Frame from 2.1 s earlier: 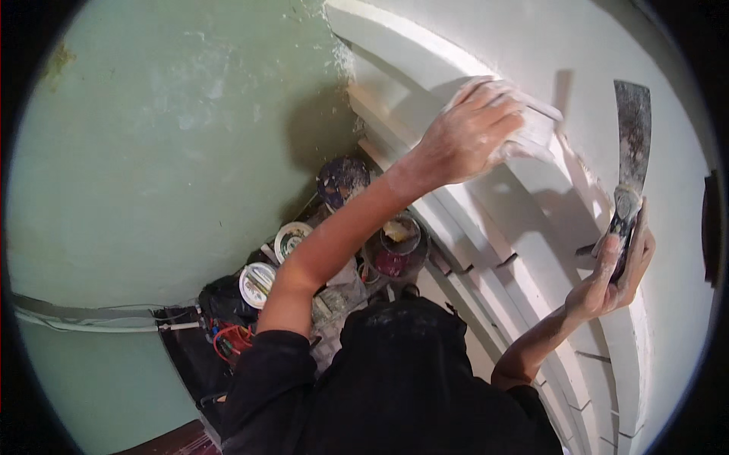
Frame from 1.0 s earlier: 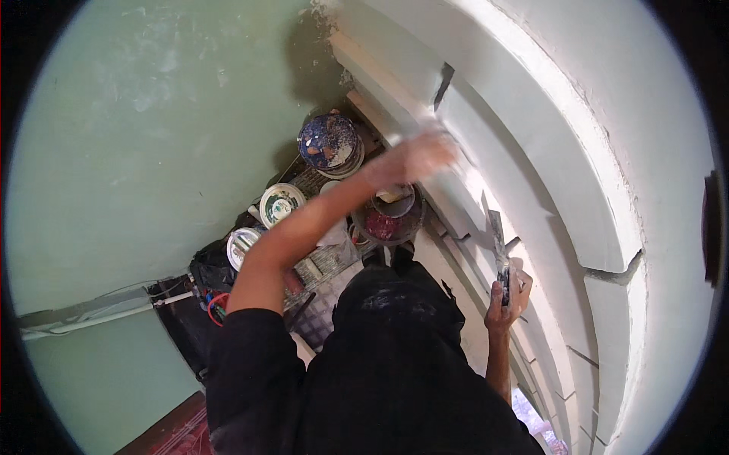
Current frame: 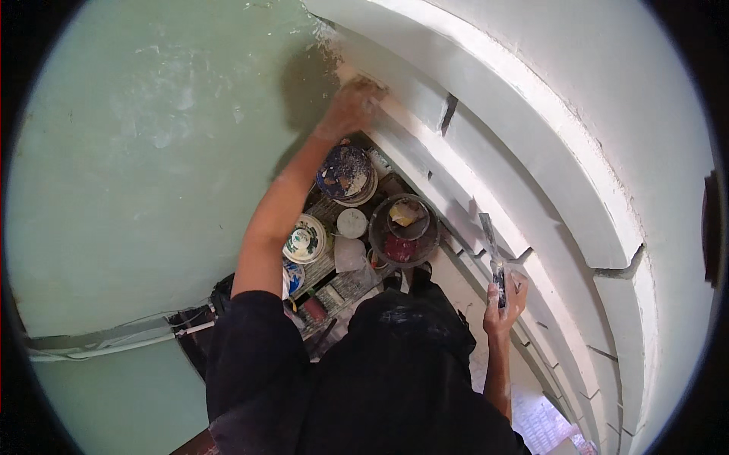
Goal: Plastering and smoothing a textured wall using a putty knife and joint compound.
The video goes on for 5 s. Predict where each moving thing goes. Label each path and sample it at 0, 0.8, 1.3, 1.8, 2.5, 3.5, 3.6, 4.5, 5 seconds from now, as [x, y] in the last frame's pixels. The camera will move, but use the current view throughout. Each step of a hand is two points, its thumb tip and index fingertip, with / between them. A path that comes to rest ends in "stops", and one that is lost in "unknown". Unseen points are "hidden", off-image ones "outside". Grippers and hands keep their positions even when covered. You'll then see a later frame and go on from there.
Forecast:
metal putty knife with black handle: [494, 257] [481, 263] [544, 279] [542, 278] [541, 271] [554, 280] [554, 281] [551, 317] [552, 293]
white dusty sanding block: [367, 89] [436, 153] [440, 153] [468, 188] [470, 189] [509, 233] [526, 260] [527, 252] [516, 239]
left hand: [372, 104]/[374, 89] [424, 161]/[430, 152] [436, 163]/[447, 158] [465, 206]/[477, 197] [464, 201]/[472, 192] [494, 246]/[508, 242] [513, 269]/[526, 265] [521, 271]/[529, 267] [512, 258]/[521, 247]
right hand: [493, 288]/[502, 271] [480, 289]/[490, 272] [546, 302]/[555, 283] [544, 303]/[556, 287] [540, 299]/[553, 284] [545, 299]/[560, 291] [548, 301]/[561, 294] [541, 333]/[554, 329] [543, 314]/[557, 308]

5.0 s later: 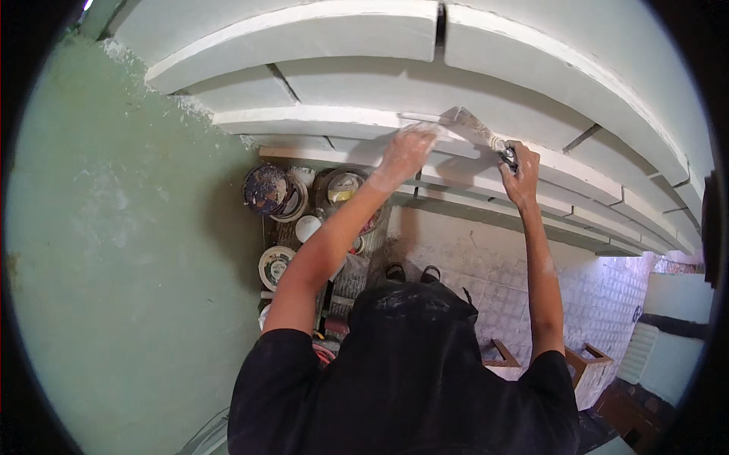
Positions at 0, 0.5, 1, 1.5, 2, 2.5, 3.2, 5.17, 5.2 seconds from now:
metal putty knife with black handle: [490, 140] [442, 179] [427, 165] [428, 161] [429, 163] [427, 157] stops
white dusty sanding block: [421, 126] [383, 121] stops
left hand: [432, 142]/[431, 129] [407, 137]/[394, 118] [419, 144]/[409, 123] [413, 146]/[408, 124] [402, 150]/[401, 122] [400, 152]/[399, 121] [396, 154]/[396, 125] [393, 153]/[400, 121] [393, 151]/[399, 119]
right hand: [500, 163]/[507, 148] [448, 191]/[449, 173] [417, 178]/[433, 156] [418, 170]/[433, 151] [419, 180]/[431, 160] [421, 172]/[427, 151] stops

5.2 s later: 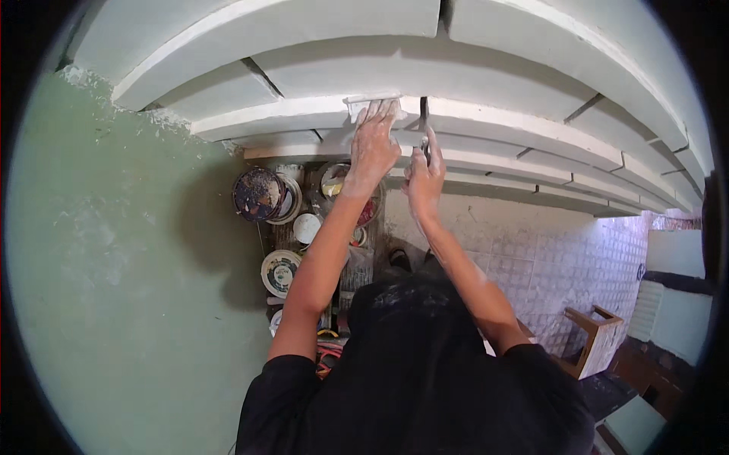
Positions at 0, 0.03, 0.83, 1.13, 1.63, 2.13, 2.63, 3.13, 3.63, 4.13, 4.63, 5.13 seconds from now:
metal putty knife with black handle: [426, 141] [425, 140] [431, 139] [473, 210] [500, 225] [525, 240] [543, 245] [555, 226] [569, 165] [568, 124] [572, 125] [582, 126]
white dusty sanding block: [375, 108] [373, 107] [377, 106] [433, 110] [474, 116] [501, 122] [521, 125] [537, 129] [532, 129] [509, 124] stops
left hand: [389, 139]/[391, 105] [388, 137]/[390, 102] [387, 121]/[385, 105] [442, 128]/[444, 114] [478, 131]/[477, 117] [507, 135]/[508, 120] [521, 139]/[520, 132] [538, 142]/[540, 133] [530, 144]/[533, 134] [512, 140]/[512, 128] stops
right hand: [417, 159]/[429, 137] [417, 159]/[429, 136] [426, 157]/[432, 137] [468, 224]/[474, 201] [499, 239]/[500, 221] [523, 252]/[524, 234] [539, 258]/[540, 240] [551, 235]/[551, 219] [567, 176]/[566, 157] [565, 128]/[570, 110] [568, 127]/[576, 109] [581, 133]/[580, 110]

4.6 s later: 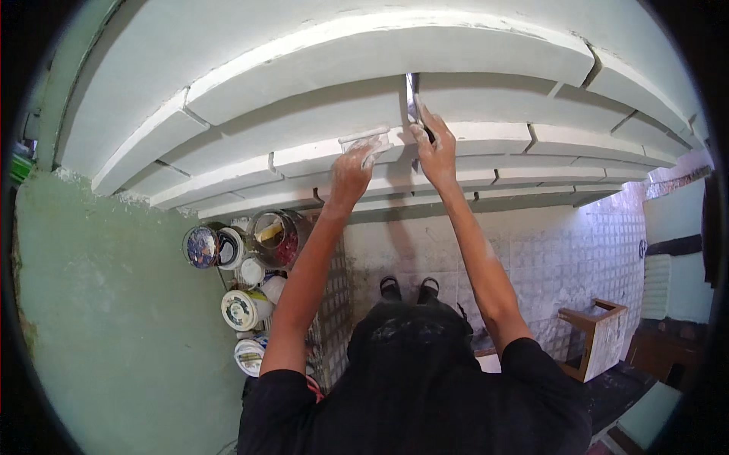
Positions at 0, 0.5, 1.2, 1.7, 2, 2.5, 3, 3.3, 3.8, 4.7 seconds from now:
metal putty knife with black handle: [420, 118] [418, 115] [415, 121] [419, 130] [417, 130] [435, 143] [434, 139] [437, 125] [437, 124] [437, 133]
right hand: [415, 123]/[420, 99] [411, 124]/[416, 99] [408, 129]/[414, 113] [409, 140]/[414, 135] [406, 138]/[412, 132] [426, 144]/[431, 121] [424, 138]/[429, 120] [426, 128]/[432, 109] [425, 126]/[433, 107] [424, 132]/[430, 113]

